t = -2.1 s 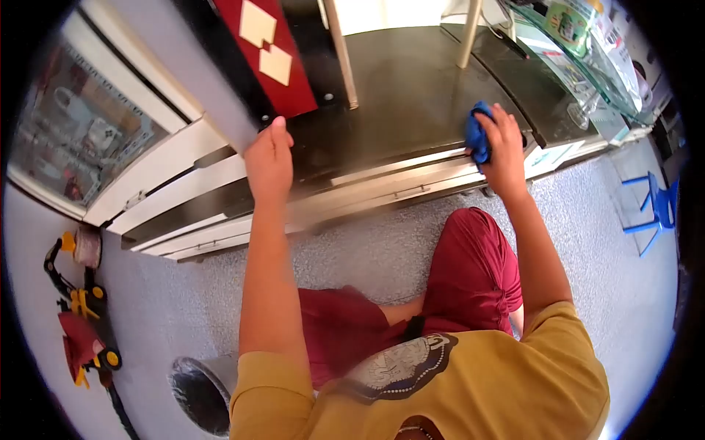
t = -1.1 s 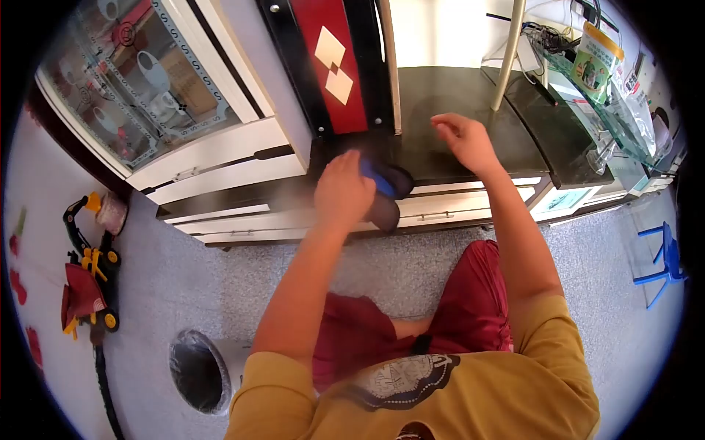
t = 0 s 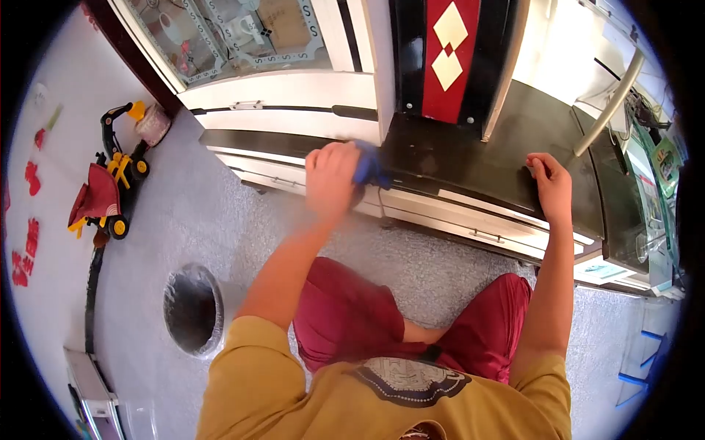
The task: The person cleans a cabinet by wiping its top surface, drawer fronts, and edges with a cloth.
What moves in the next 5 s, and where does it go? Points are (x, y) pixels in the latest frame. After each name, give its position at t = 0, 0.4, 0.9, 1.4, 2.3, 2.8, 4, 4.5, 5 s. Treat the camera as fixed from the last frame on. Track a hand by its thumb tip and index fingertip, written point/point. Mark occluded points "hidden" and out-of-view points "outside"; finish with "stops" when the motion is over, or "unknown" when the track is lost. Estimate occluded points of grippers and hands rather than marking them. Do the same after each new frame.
blue and dark gray cloth: (367, 169) (268, 152) (364, 169) (252, 139) (273, 143) (338, 149) (245, 138) (317, 151) (245, 139)
left hand: (351, 177)/(357, 150) (268, 158)/(259, 138) (365, 175)/(342, 144) (241, 132)/(224, 137) (271, 135)/(259, 139) (335, 143)/(294, 140) (238, 130)/(222, 134) (315, 147)/(290, 137) (236, 134)/(224, 135)
right hand: (536, 159)/(532, 158) (530, 160)/(529, 156) (442, 165)/(439, 162) (407, 159)/(405, 156) (402, 154)/(407, 156) (408, 159)/(409, 158) (351, 163)/(324, 156) (353, 168)/(349, 166) (350, 168)/(342, 164)

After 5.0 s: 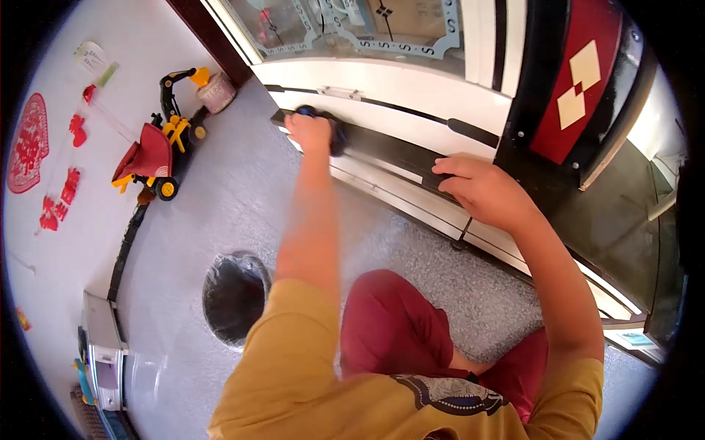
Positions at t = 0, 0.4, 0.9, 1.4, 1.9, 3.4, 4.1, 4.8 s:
blue and dark gray cloth: (324, 126) (291, 120) (341, 134) (398, 167) (310, 122) (385, 138) (483, 191) (542, 223)
left hand: (315, 120)/(300, 118) (288, 110)/(284, 115) (331, 132)/(320, 136) (388, 152)/(354, 158) (299, 117)/(290, 115) (376, 119)/(359, 128) (476, 172)/(457, 160) (521, 244)/(532, 200)
right hand: (454, 193)/(446, 187) (454, 189)/(445, 185) (454, 191)/(446, 187) (451, 191)/(448, 187) (453, 192)/(447, 187) (521, 203)/(520, 196) (505, 228)/(504, 196) (554, 247)/(555, 216)

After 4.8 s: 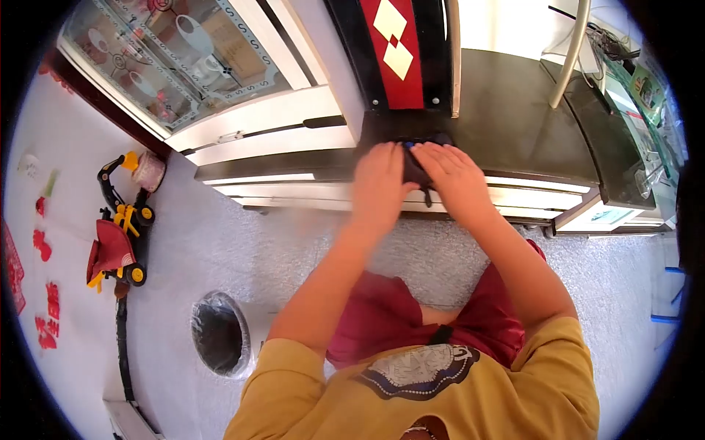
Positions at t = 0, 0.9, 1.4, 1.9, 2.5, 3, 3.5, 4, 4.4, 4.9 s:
blue and dark gray cloth: (415, 161) (348, 157) (415, 151) (568, 167) (546, 165) (422, 157) (373, 156) (437, 166) (422, 162) (414, 161)
left hand: (411, 187)/(397, 147) (346, 179)/(337, 151) (396, 177)/(401, 147) (553, 181)/(559, 162) (534, 169)/(539, 154) (398, 176)/(404, 144) (365, 180)/(363, 147) (391, 179)/(394, 139) (392, 183)/(386, 133) (385, 186)/(381, 163)
right hand: (436, 174)/(420, 148) (360, 175)/(355, 152) (430, 176)/(425, 154) (575, 190)/(575, 166) (551, 187)/(552, 161) (428, 177)/(426, 149) (388, 177)/(380, 152) (483, 129)/(497, 104) (448, 149)/(445, 129) (445, 173)/(439, 148)

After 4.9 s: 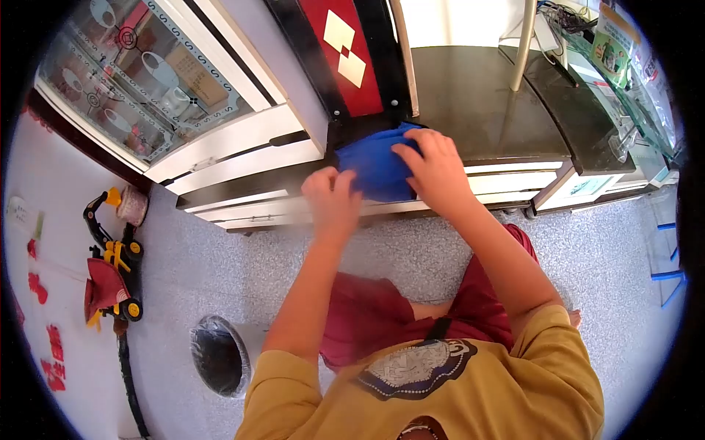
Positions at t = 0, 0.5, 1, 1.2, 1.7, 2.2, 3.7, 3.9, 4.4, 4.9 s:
blue and dark gray cloth: (378, 164) (371, 170) (422, 178) (476, 129) (361, 164) (433, 156) (384, 165) (468, 154) (543, 152) (421, 160)
left hand: (355, 192)/(347, 170) (334, 175)/(341, 165) (392, 201)/(400, 177) (299, 183)/(307, 175) (246, 170)/(242, 165) (249, 172)/(245, 167) stops
right hand: (410, 171)/(399, 148) (386, 199)/(379, 177) (439, 176)/(444, 142) (480, 152)/(478, 113) (344, 181)/(326, 161) (417, 174)/(399, 153) (374, 181)/(352, 165) (462, 172)/(443, 152) (540, 166)/(531, 140) (414, 176)/(390, 154)

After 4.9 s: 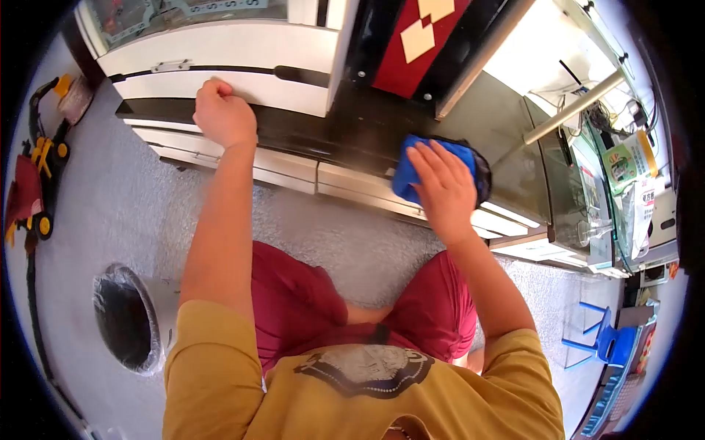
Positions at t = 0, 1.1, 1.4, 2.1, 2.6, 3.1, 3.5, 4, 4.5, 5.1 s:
blue and dark gray cloth: (441, 172) (347, 139) (245, 118) (146, 110) (200, 112) (259, 135) (159, 116) (131, 118) (230, 129) (235, 129)
left hand: (223, 96)/(226, 92) (308, 118)/(292, 151) (207, 107)/(196, 138) (128, 104)/(120, 127) (181, 102)/(165, 133) (267, 112)/(232, 134) (155, 102)/(147, 126) (130, 105)/(127, 121) (244, 109)/(202, 130) (237, 112)/(211, 127)
right hand: (421, 183)/(414, 151) (413, 123)/(404, 103) (382, 136)/(372, 127) (367, 137)/(358, 124) (365, 134)/(365, 125) (374, 136)/(367, 128) (367, 134)/(364, 128) (365, 132)/(364, 125) (367, 134)/(370, 130) (371, 137)/(369, 131)

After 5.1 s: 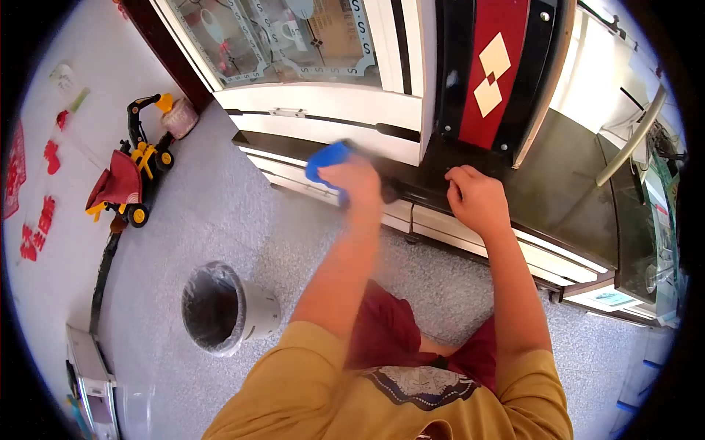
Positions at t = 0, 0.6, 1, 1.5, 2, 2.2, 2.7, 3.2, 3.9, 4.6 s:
blue and dark gray cloth: (343, 169) (258, 151) (320, 160) (491, 203) (550, 234) (586, 251) (548, 233) (501, 209) (598, 260) (493, 206)
left hand: (345, 155)/(322, 165) (264, 140)/(245, 144) (342, 156)/(322, 146) (476, 212)/(487, 200) (456, 177)/(460, 181) (457, 169)/(460, 175) (463, 171)/(466, 176) (451, 161)/(455, 166) stops
right hand: (454, 184)/(453, 179) (451, 182)/(455, 179) (455, 185)/(457, 180) (477, 215)/(496, 183) (544, 249)/(557, 227) (580, 263)/(594, 239) (520, 245)/(550, 215) (477, 224)/(490, 199) (589, 262)/(604, 242) (465, 219)/(480, 195)

